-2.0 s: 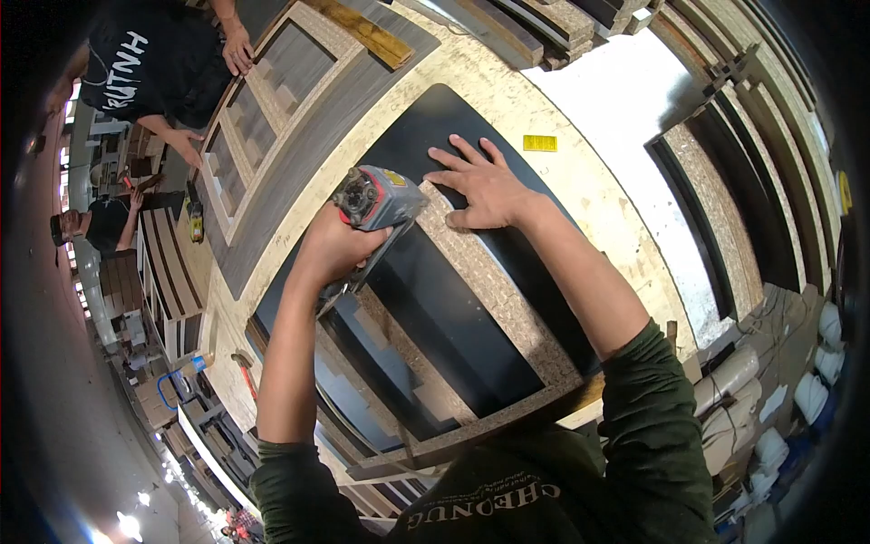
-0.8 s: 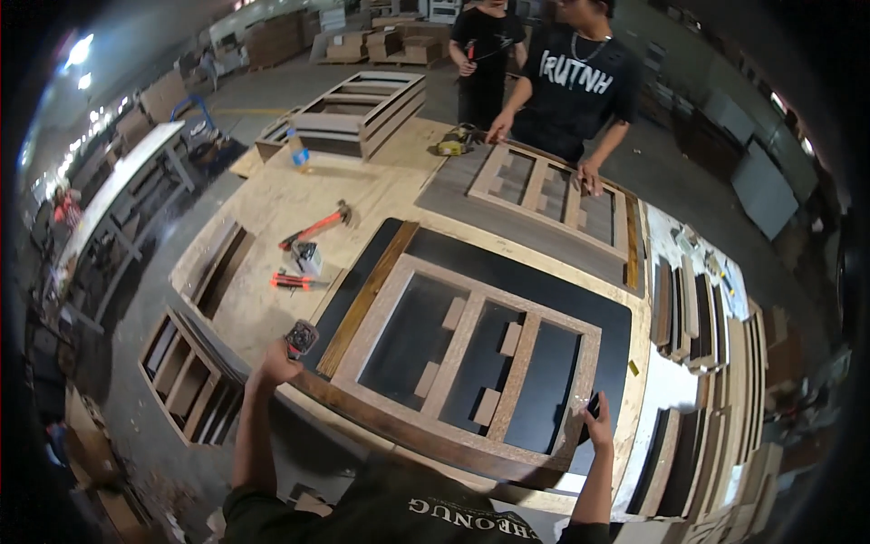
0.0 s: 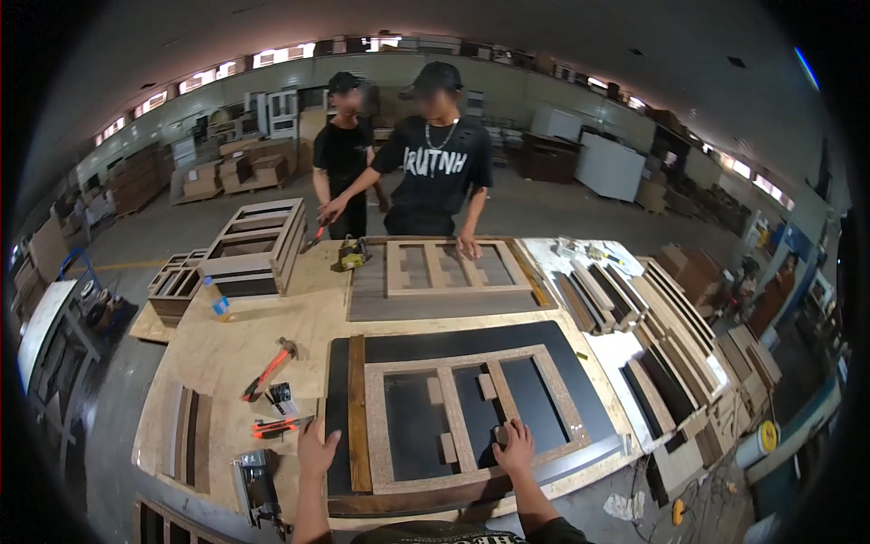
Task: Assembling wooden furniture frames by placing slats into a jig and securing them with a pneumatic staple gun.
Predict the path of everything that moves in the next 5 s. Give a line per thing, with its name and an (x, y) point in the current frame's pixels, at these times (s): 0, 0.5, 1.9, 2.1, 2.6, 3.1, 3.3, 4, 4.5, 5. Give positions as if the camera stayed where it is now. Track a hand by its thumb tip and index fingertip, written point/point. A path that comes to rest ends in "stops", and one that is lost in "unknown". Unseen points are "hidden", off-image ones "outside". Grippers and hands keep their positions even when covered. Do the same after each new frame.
ladder-shaped wooden frame: (469, 416) (469, 416) (469, 416) (469, 416) (469, 416) (469, 416) (462, 410) (492, 321) (493, 360) (486, 412)
left hand: (336, 435)/(317, 417) (327, 514)/(309, 479) (339, 541)/(342, 518) (352, 536)/(349, 506) (364, 340)/(364, 330) (389, 443)/(376, 415) (385, 439)/(380, 412) (371, 365)/(341, 353) (383, 371)/(375, 376) (364, 449)/(361, 438)

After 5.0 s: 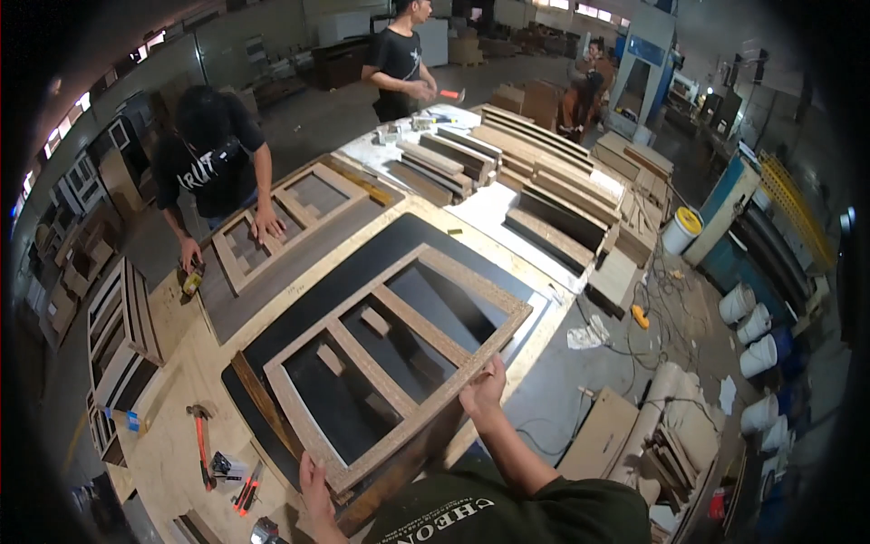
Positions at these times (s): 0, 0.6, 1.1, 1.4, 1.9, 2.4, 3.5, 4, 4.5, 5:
ladder-shaped wooden frame: (391, 354) (396, 360) (393, 350) (392, 349) (350, 325) (314, 256) (305, 331) (294, 360) (333, 356) outside
left hand: (319, 463)/(310, 450) (340, 459)/(306, 445) (343, 454)/(308, 441) (349, 458)/(316, 439) (282, 459)/(258, 438) (243, 452)/(258, 430) (238, 473)/(249, 460) (313, 489)/(305, 480) (356, 494)/(342, 498) outside
right hand: (498, 353)/(479, 345) (446, 386)/(469, 356) (441, 369)/(457, 340) (439, 366)/(450, 349) (402, 336)/(417, 328) (335, 368)/(348, 337) (471, 356)/(478, 355) (437, 371)/(443, 345) (450, 341)/(455, 339) (359, 441)/(353, 428)

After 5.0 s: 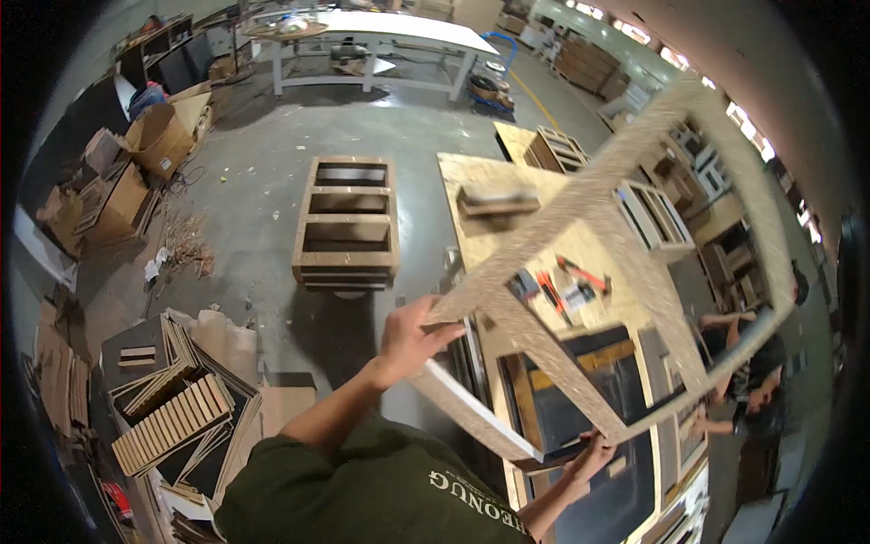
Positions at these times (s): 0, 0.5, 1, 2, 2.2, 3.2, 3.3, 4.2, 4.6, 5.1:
ladder-shaped wooden frame: (612, 292) (359, 223) (351, 205) (352, 207) (351, 207) (360, 206) stops
left hand: (462, 330)/(447, 303) (299, 296)/(294, 306) (295, 245)/(289, 254) (357, 279)/(359, 271) (355, 277)/(356, 272) (354, 349)/(349, 323) (348, 372)/(342, 348) (435, 237)/(432, 219) (465, 231)/(454, 204) (477, 227)/(457, 196)
right hand: (599, 428)/(603, 427) (443, 304)/(458, 295) (411, 259)/(416, 259) (411, 309)/(414, 304) (417, 305)/(419, 299) (376, 324)/(384, 311) (375, 336)/(383, 322) (522, 402)/(532, 394) (509, 366)/(516, 362) (511, 358)/(519, 357)

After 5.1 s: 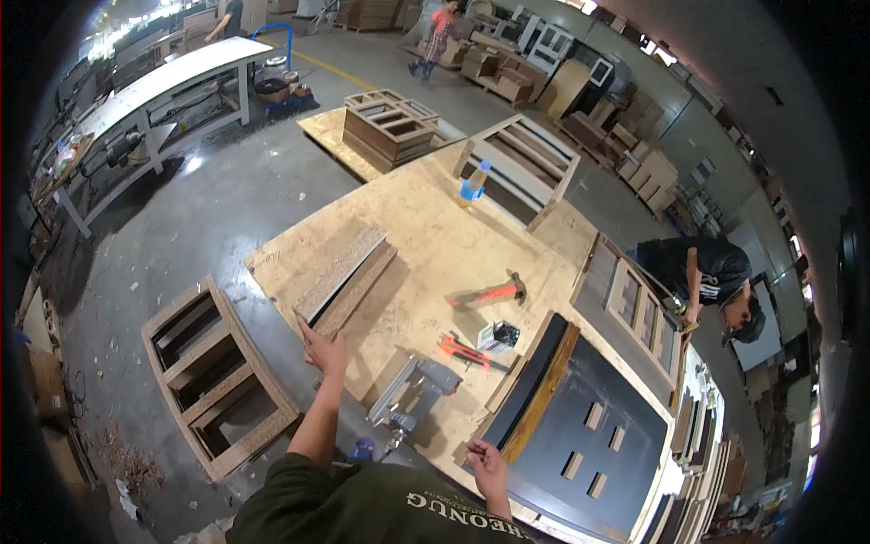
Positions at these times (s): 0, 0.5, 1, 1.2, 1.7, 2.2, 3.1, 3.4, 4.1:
short particleboard slat: (356, 288) (364, 292) (451, 347) (565, 428) (596, 524) (560, 418) (546, 402) (557, 404) (551, 415)
short particleboard slat: (362, 295) (370, 299) (461, 355) (577, 443) (606, 536) (600, 530) (611, 507) (632, 489) (649, 475)
left hand: (337, 333)/(292, 317) (352, 351)/(330, 318) (405, 413)/(408, 378) (496, 483)/(508, 447) (570, 543)/(573, 526) (535, 453)/(539, 435) (521, 435)/(530, 413) (526, 445)/(537, 423) (571, 495)/(579, 475)
right hand: (467, 456)/(472, 443) (469, 460)/(472, 446) (470, 481)/(473, 468) (531, 482)/(551, 459) outside/(591, 530) (569, 542)/(585, 534) (583, 521)/(590, 511) (599, 509)/(616, 501) (622, 488)/(637, 480)

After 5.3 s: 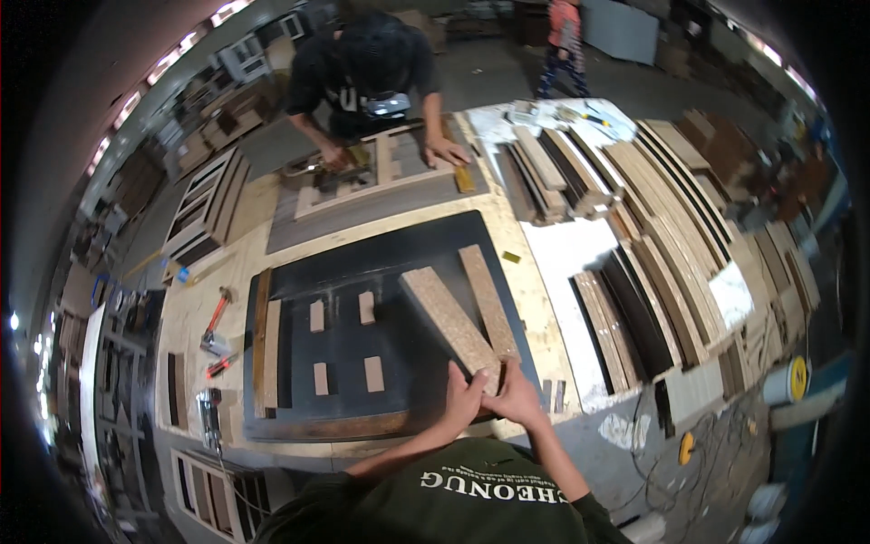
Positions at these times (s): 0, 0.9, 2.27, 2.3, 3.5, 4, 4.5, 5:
short particleboard slat: (443, 326) (331, 338) (347, 338) stops
short particleboard slat: (459, 321) (395, 338) hidden hidden hidden hidden (390, 343) (390, 343)
long particleboard slat: hidden hidden hidden hidden (677, 227) (749, 246) (548, 411) (385, 459)
long particleboard slat: hidden hidden hidden hidden (670, 223) (742, 244) (538, 384) (394, 431)
left hand: (479, 372)/(462, 355) (337, 371)/(320, 358) (558, 372)/(546, 349) (558, 372)/(546, 349) (560, 384)/(547, 358) (562, 372)/(546, 350) (511, 410)/(522, 385) (402, 455)/(388, 443)
right hand: (477, 395)/(505, 361) (408, 387)/(408, 351) (701, 324)/(705, 317) (696, 317)/(701, 309) (685, 291)/(692, 280) (758, 358)/(746, 339) (613, 492)/(612, 447) (509, 495)/(499, 448)

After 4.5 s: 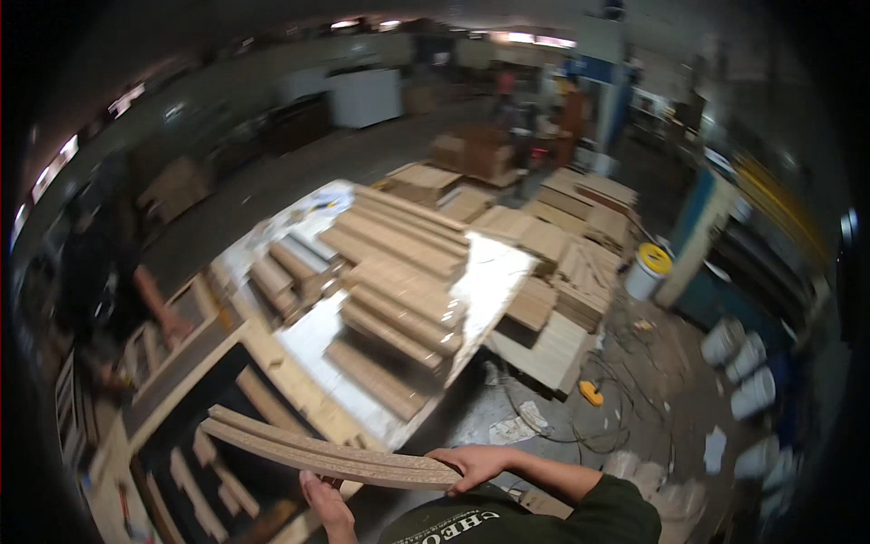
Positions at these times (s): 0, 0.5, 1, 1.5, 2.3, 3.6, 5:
short particleboard slat: (163, 510) (163, 510) (163, 510) (163, 510) (163, 510) (172, 509) (197, 494)
long particleboard slat: (324, 462) outside (255, 527) (244, 527) (241, 533) (239, 536) (229, 532)
long particleboard slat: (329, 447) (273, 533) (215, 467) (184, 420) (181, 412) stops
left hand: (304, 475)/(310, 454) outside (274, 528)/(258, 540) outside outside (202, 539)/(183, 524) (182, 519)/(185, 519)
right hand: (452, 495)/(426, 461) (371, 542)/(339, 510) (287, 453)/(277, 437) (221, 399)/(201, 382) (279, 513)/(271, 500) (249, 539)/(241, 529) outside/(211, 538)

